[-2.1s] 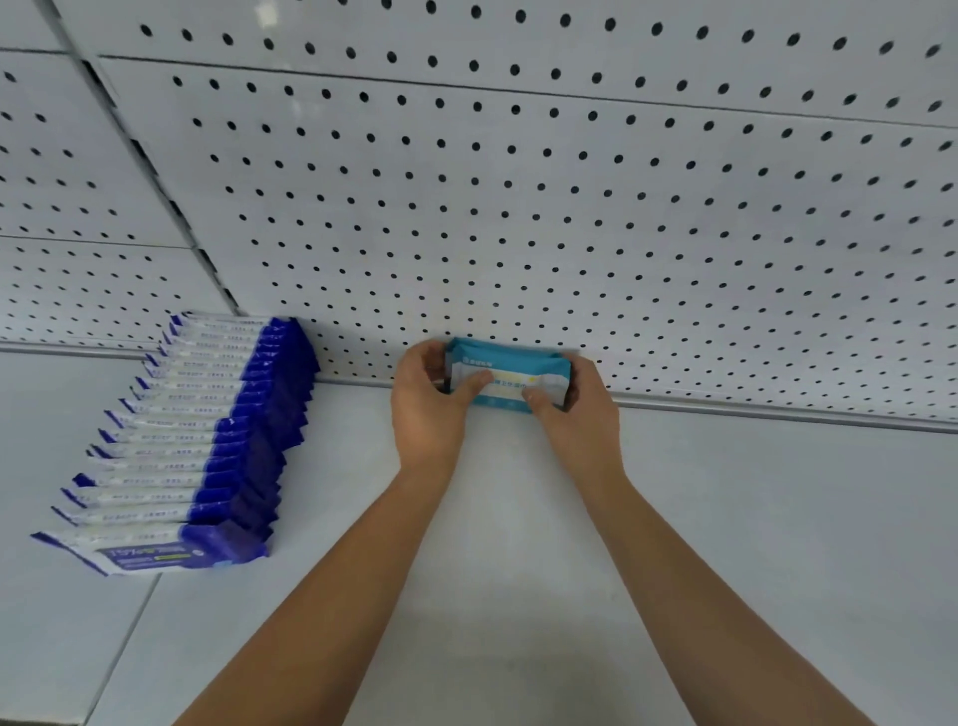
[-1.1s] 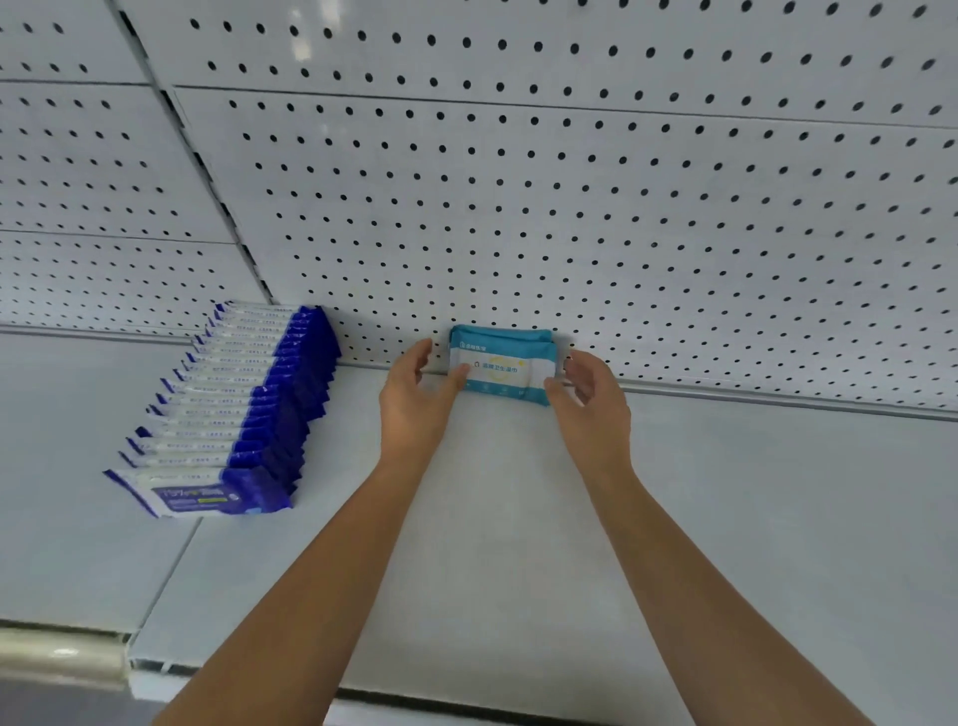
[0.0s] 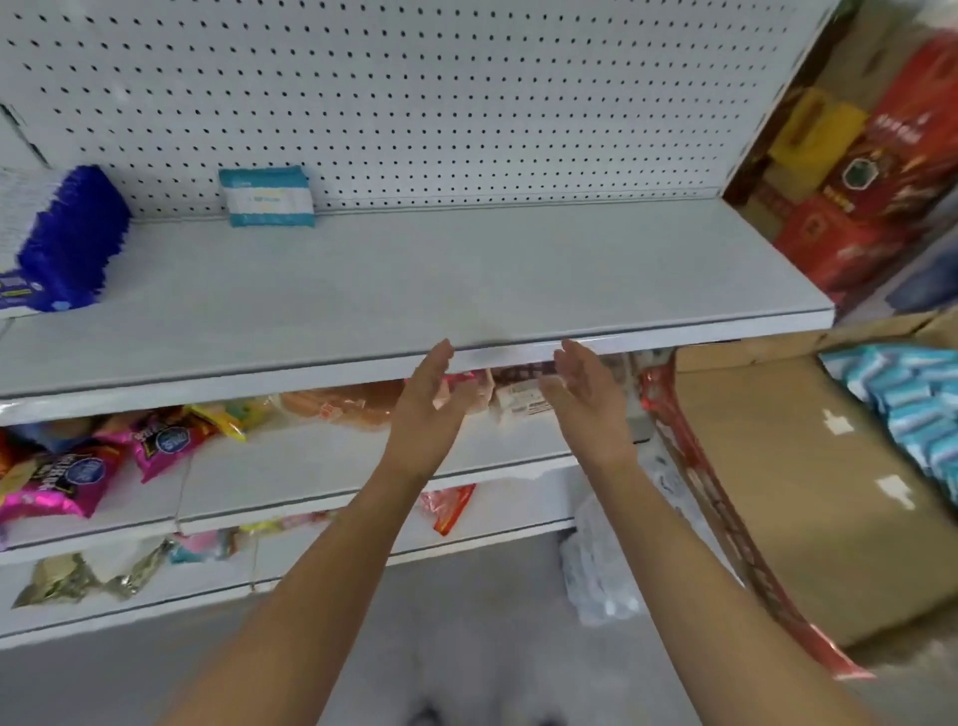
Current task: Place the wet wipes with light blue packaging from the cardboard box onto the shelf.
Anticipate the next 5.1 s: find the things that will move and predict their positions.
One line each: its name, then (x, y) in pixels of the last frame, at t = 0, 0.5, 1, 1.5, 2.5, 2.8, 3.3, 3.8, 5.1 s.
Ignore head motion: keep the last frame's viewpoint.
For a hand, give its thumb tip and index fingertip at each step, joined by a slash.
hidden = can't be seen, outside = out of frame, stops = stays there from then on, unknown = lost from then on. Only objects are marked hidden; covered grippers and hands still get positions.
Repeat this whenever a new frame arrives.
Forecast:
light blue wet wipes pack: hidden outside outside outside (951, 498) (770, 558) (515, 534) (364, 384) (249, 204)
light blue wet wipes pack: hidden outside outside outside outside (829, 460) (599, 435) (471, 328) (275, 193)
left hand: (471, 379)/(452, 342) (840, 496)/(807, 445) outside outside (953, 504)/(917, 500) (764, 571)/(733, 562) (500, 550)/(483, 541) (342, 393)/(339, 388) (229, 214)/(219, 201)
right hand: (543, 380)/(561, 343) (928, 505)/(937, 470) outside outside outside (873, 465)/(859, 445) (628, 432)/(624, 418) (491, 319)/(489, 307) (300, 186)/(312, 177)

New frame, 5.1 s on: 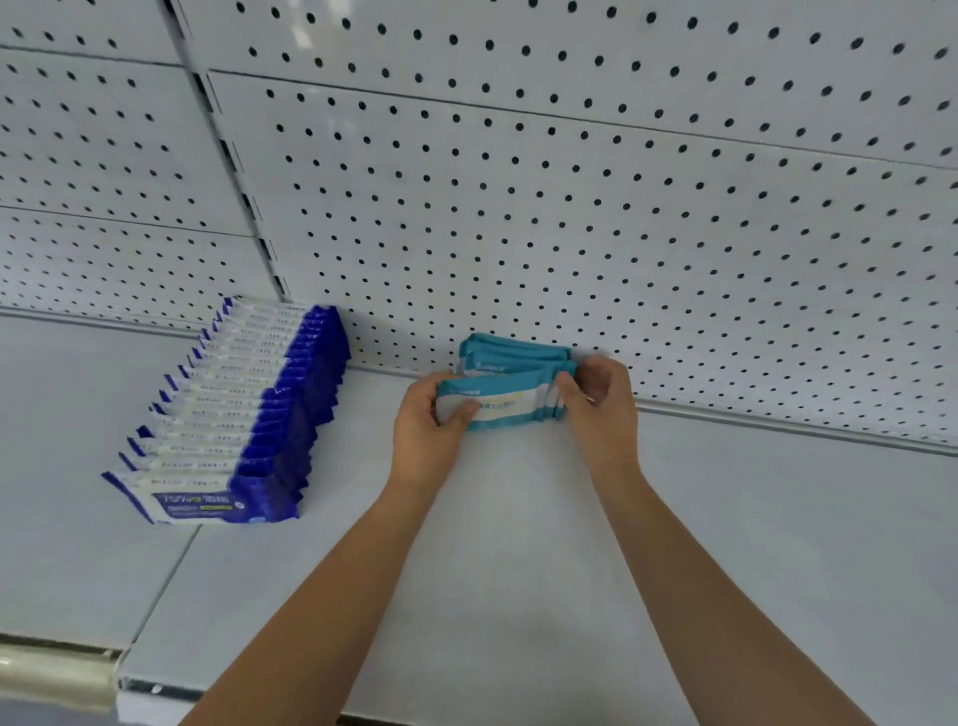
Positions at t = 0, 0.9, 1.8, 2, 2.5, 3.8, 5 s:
light blue wet wipes pack: (497, 400) (512, 387) stops
left hand: (467, 403)/(456, 379) (499, 389)/(466, 353) (740, 686)/(687, 586) outside outside outside outside
right hand: (564, 379)/(580, 366) (561, 404)/(579, 361) (830, 720)/(852, 636) outside outside outside outside

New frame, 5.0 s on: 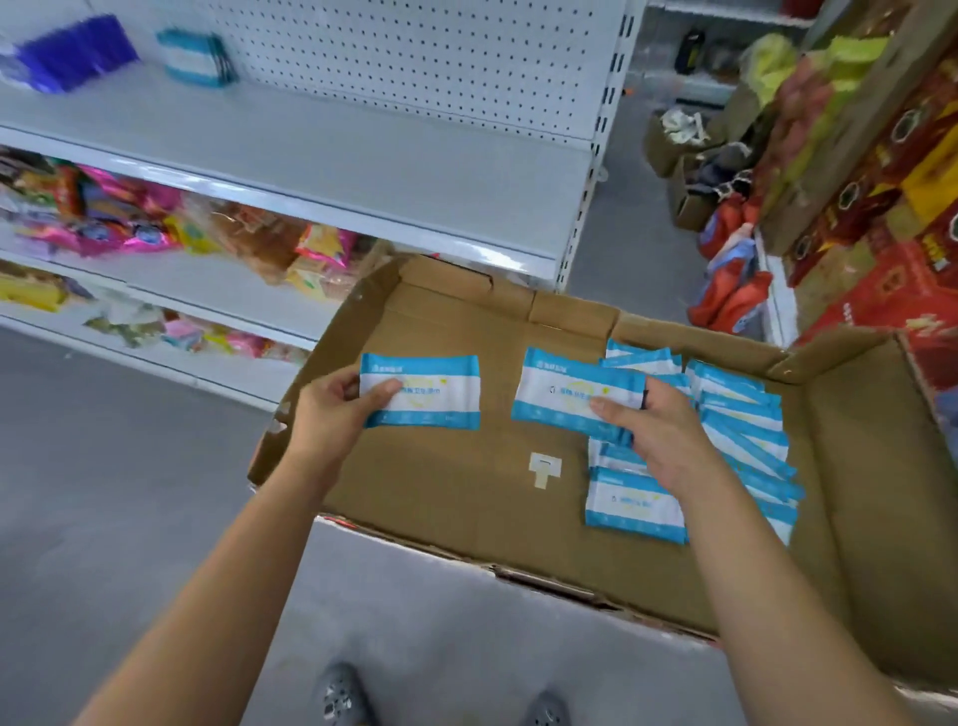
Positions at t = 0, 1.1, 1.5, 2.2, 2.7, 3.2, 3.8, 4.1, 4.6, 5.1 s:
light blue wet wipes pack: (421, 391) (113, 203) (102, 146) (85, 72) (156, 65) (185, 69) stops
light blue wet wipes pack: (578, 395) (181, 180) (147, 114) (117, 48) (141, 22) (144, 17) hidden hidden hidden hidden
left hand: (402, 381)/(392, 377) (96, 199)/(106, 205) (82, 139)/(93, 145) (70, 62)/(73, 63) (139, 59)/(137, 50) (168, 62)/(161, 35) (153, 61)/(139, 41) (137, 65)/(133, 42) (141, 132)/(157, 107) (196, 283)/(242, 252)
right hand: (588, 402)/(595, 383) (237, 209)/(242, 197) (198, 140)/(208, 130) (163, 78)/(171, 67) (190, 58)/(200, 37) (186, 67)/(200, 37) (176, 54)/(201, 36) (168, 75)/(187, 49) (162, 138)/(190, 112) (210, 300)/(266, 291)

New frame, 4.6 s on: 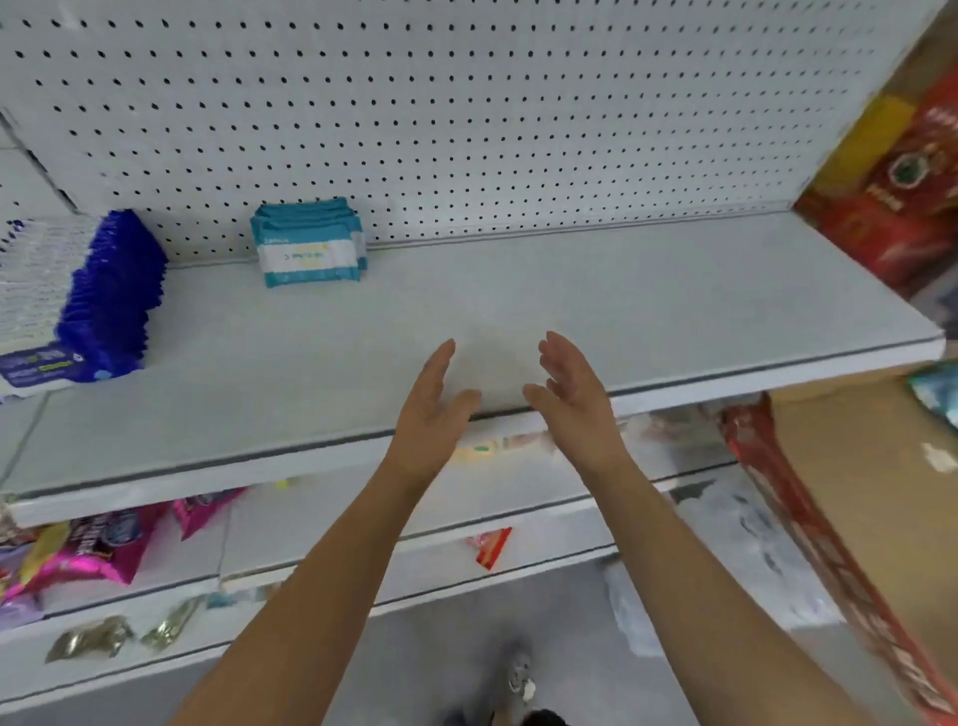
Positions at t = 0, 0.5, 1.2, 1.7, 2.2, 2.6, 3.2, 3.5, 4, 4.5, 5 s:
light blue wet wipes pack: hidden outside outside outside outside outside (924, 636) (757, 709) (493, 535) (317, 407) (295, 295)
light blue wet wipes pack: hidden outside outside outside outside outside outside (846, 556) (580, 424) (395, 333) (315, 255)
left hand: (473, 392)/(455, 342) (912, 597)/(881, 514) outside outside outside outside outside/(924, 660) outside (476, 562)/(466, 543) (279, 422)/(270, 408) (256, 299)/(244, 283)
right hand: (529, 390)/(544, 337) outside outside outside outside outside outside (901, 568)/(881, 537) (611, 422)/(608, 405) (409, 330)/(407, 308) (333, 262)/(346, 228)

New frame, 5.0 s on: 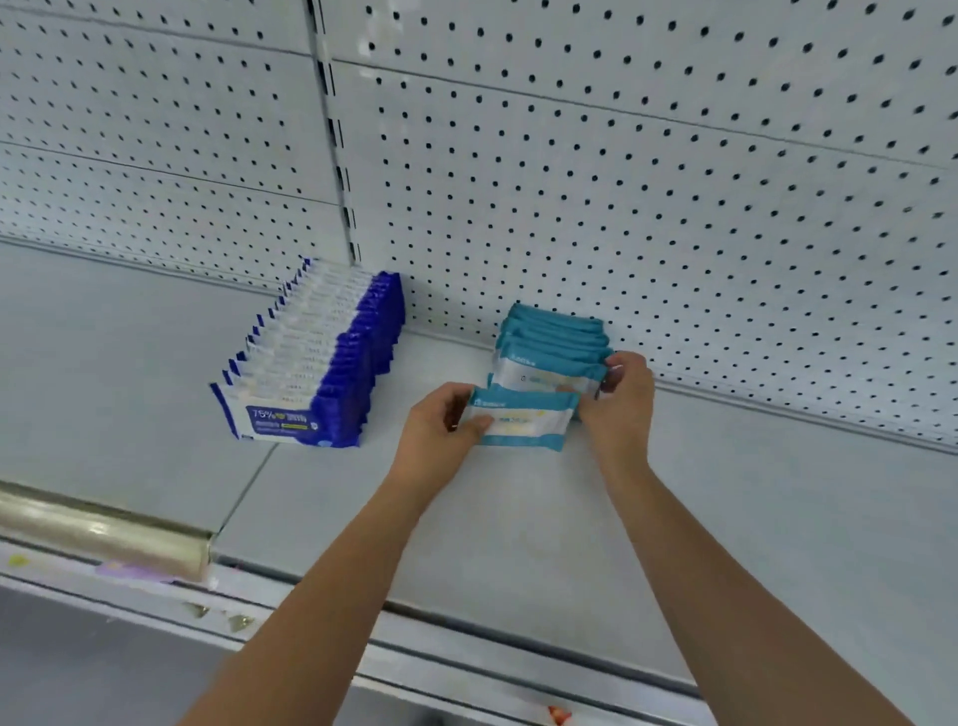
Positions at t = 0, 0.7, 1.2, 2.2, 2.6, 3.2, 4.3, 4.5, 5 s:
light blue wet wipes pack: (518, 418) (544, 388) stops
left hand: (485, 417)/(481, 398) (531, 390)/(489, 339) (592, 557)/(547, 486) outside outside outside outside outside unknown
right hand: (568, 392)/(598, 363) (562, 409)/(607, 355) (680, 552)/(688, 480) outside unknown

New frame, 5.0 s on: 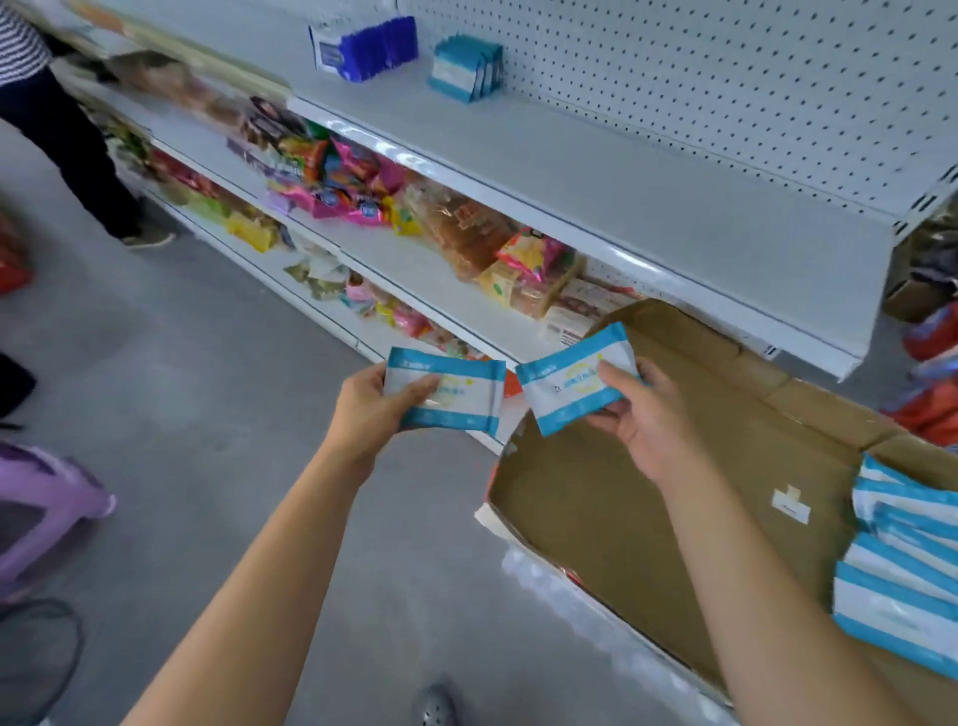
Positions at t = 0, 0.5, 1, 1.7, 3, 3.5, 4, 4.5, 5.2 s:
light blue wet wipes pack: (445, 392) (345, 299) (364, 157) (393, 81) (442, 68) (435, 69) (435, 69) hidden hidden
light blue wet wipes pack: (578, 377) (460, 276) (449, 147) (443, 86) (455, 56) hidden hidden hidden hidden
left hand: (437, 379)/(426, 376) (333, 285)/(329, 286) (351, 141)/(350, 143) (385, 66)/(385, 65) (432, 67)/(420, 45) (409, 94)/(416, 72) (451, 202)/(480, 180) (601, 493)/(651, 461) (849, 610)/(890, 594)
right hand: (593, 372)/(599, 365) (469, 285)/(478, 270) (457, 149)/(469, 142) (443, 88)/(454, 86) (444, 68)/(493, 48) (437, 115)/(467, 89) (475, 225)/(522, 212) (634, 591)/(714, 600) outside

